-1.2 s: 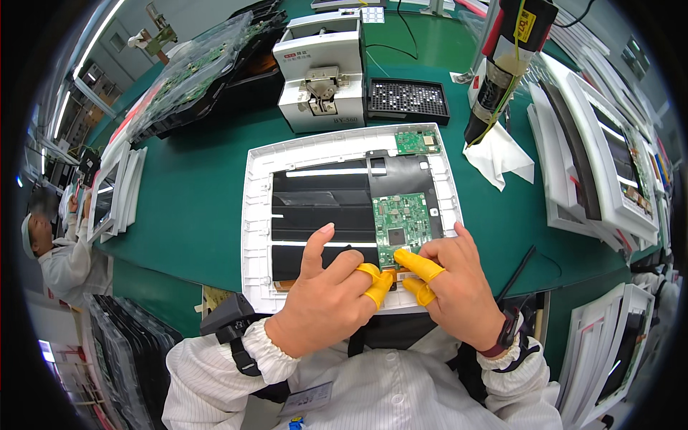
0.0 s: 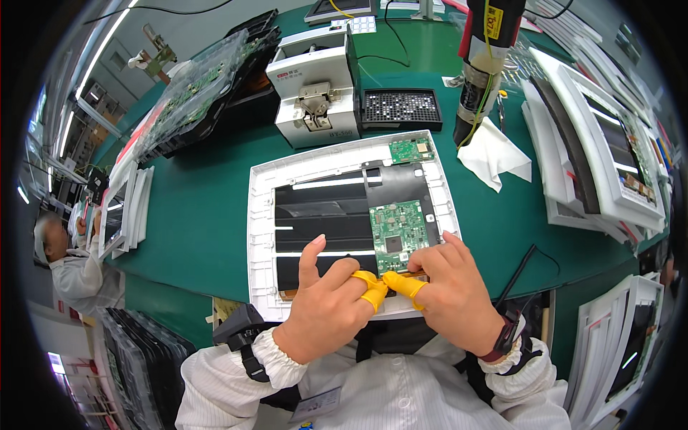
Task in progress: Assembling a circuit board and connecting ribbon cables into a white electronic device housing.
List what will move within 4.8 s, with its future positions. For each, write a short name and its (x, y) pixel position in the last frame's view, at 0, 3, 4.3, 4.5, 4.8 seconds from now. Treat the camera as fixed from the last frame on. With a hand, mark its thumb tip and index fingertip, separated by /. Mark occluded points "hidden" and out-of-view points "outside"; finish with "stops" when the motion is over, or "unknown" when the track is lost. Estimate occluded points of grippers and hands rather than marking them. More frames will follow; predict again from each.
left hand: (366, 298)/(367, 296) (221, 277)/(216, 257) (265, 303)/(249, 278) (268, 294)/(254, 270) (239, 272)/(221, 247)

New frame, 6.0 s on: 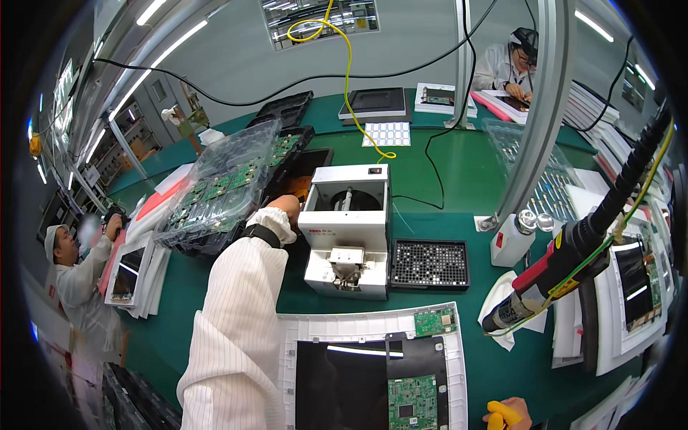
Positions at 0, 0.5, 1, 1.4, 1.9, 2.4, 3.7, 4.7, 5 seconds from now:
orange flexible ribbon cable: hidden hidden hidden hidden (379, 362) outside outside outside outside
white wiping cloth: (507, 312) (507, 312) (507, 312) (507, 312) (507, 312) (507, 312) (490, 292) hidden hidden
left hand: (291, 226)/(292, 215) (284, 233)/(290, 220) (286, 179)/(280, 175) (265, 154)/(256, 150) (354, 407)/(355, 368) outside outside outside outside
right hand: (493, 413)/(493, 404) (491, 414)/(490, 405) (492, 414)/(491, 406) (491, 416)/(492, 405) (492, 420)/(493, 408) outside/(426, 418) (513, 271)/(516, 263) (533, 208)/(534, 201) (522, 211)/(519, 206)

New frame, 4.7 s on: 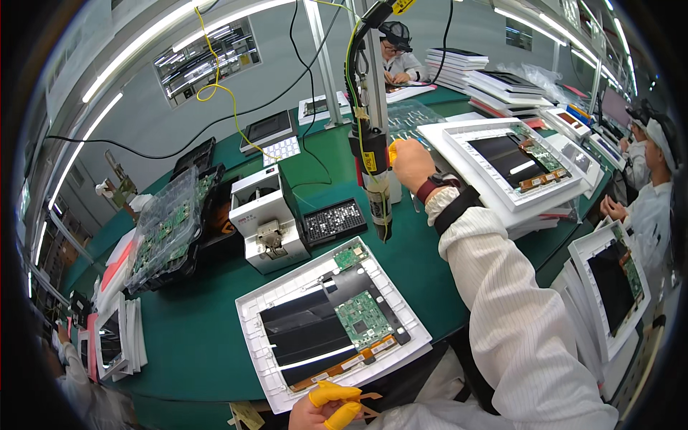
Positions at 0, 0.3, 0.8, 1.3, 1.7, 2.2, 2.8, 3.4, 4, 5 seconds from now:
orange flexible ribbon cable: (365, 404) (351, 402) (379, 374) (385, 368) (388, 369) (388, 368) (375, 361) (340, 346) (372, 365) (365, 387)
white wiping cloth: hidden hidden (415, 196) (379, 333) (377, 336) (379, 331) (389, 314) (399, 365) (384, 344) (376, 339)
left hand: (357, 407)/(360, 392) (344, 400)/(342, 378) (355, 362)/(354, 338) (364, 364)/(368, 348) (363, 362)/(371, 347) (362, 361)/(370, 346) (345, 357)/(349, 342) (327, 366)/(312, 344) (387, 370)/(378, 347) (350, 357)/(368, 348)
right hand: (395, 153)/(396, 149) (389, 159)/(388, 158) (419, 180)/(412, 173) (406, 356)/(376, 343) (401, 359)/(380, 350) (403, 354)/(387, 344) (410, 335)/(390, 323) (381, 354)/(372, 348) (408, 358)/(395, 352) (397, 359)/(380, 346)

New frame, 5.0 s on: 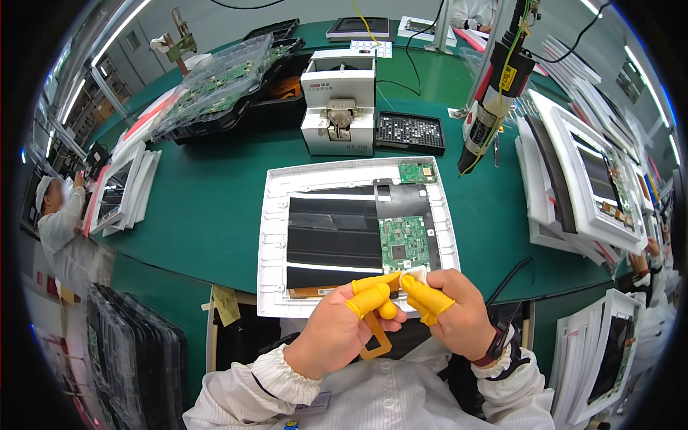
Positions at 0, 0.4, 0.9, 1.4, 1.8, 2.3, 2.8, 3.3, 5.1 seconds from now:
orange flexible ribbon cable: (374, 325) (376, 326) (376, 324) (374, 325) (371, 322) (361, 286) (387, 286) (390, 206) (381, 189)
white wiping cloth: (415, 275) (411, 274) (406, 274) (418, 267) (468, 236) (501, 203) stops
left hand: (375, 283)/(397, 281) (376, 286)/(398, 284) (374, 285)/(396, 280) (372, 285)/(395, 283) (365, 280)/(389, 280) (339, 252)/(364, 240) (364, 261)/(385, 246) (375, 224)/(365, 212) (362, 195)/(362, 190)
right hand: (418, 307)/(412, 284) (416, 315)/(414, 292) (416, 315)/(414, 289) (425, 306)/(416, 283) (473, 267)/(468, 250) (431, 301)/(414, 287) (415, 295)/(403, 283) (414, 203)/(395, 192) (404, 182)/(391, 169)

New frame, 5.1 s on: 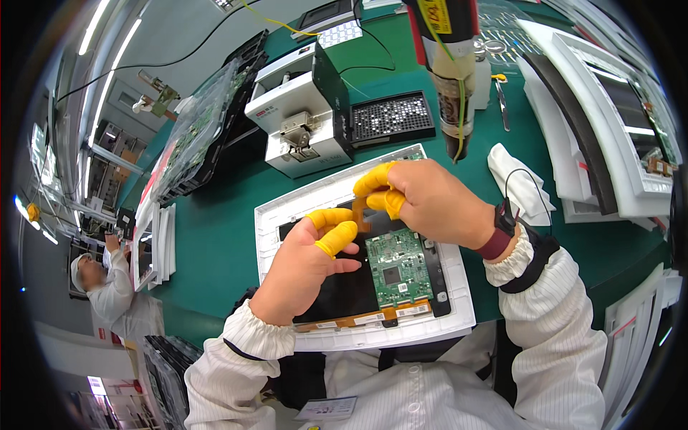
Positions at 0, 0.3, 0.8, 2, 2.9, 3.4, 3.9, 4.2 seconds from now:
orange flexible ribbon cable: (359, 205) (357, 218) (362, 229) (363, 232) (363, 232) (363, 232) (374, 229) (385, 225)
left hand: (338, 220)/(343, 210) (355, 231)/(354, 225) (361, 244)/(358, 239) (361, 250)/(352, 237) (359, 251)/(351, 237) (364, 251)/(356, 241) (371, 249)/(361, 236) (373, 250)/(360, 235)
right hand: (383, 191)/(364, 180) (379, 211)/(363, 200) (386, 222)/(366, 214) (391, 224)/(368, 216) (386, 226)/(369, 219) (390, 225)/(369, 219) (393, 220)/(372, 210) (417, 247)/(403, 238)

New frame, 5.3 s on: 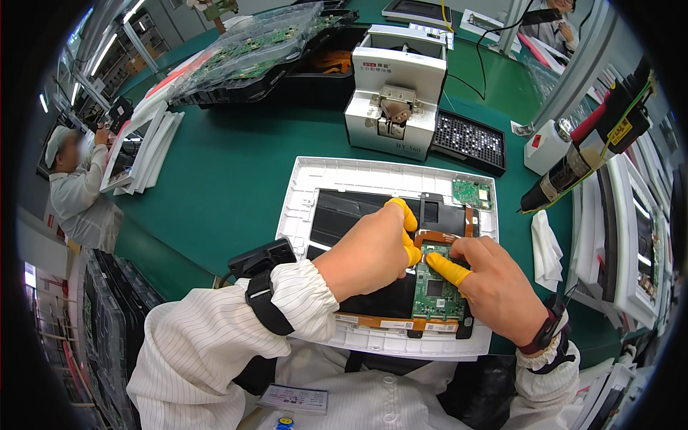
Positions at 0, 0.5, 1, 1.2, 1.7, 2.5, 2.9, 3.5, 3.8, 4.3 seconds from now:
left hand: (416, 254)/(405, 233) (420, 255)/(408, 234) (417, 256)/(406, 233) (417, 255)/(406, 232) (417, 255)/(406, 237) (411, 249)/(403, 235) (408, 234)/(402, 215) (410, 223)/(426, 213) (436, 202)/(440, 191) (447, 203)/(445, 193)
right hand: (463, 286)/(447, 268) (463, 284)/(446, 267) (464, 284)/(442, 265) (463, 284)/(441, 264) (467, 281)/(454, 263) (460, 269)/(449, 255) (486, 262)/(482, 245) (472, 260)/(467, 243) stops

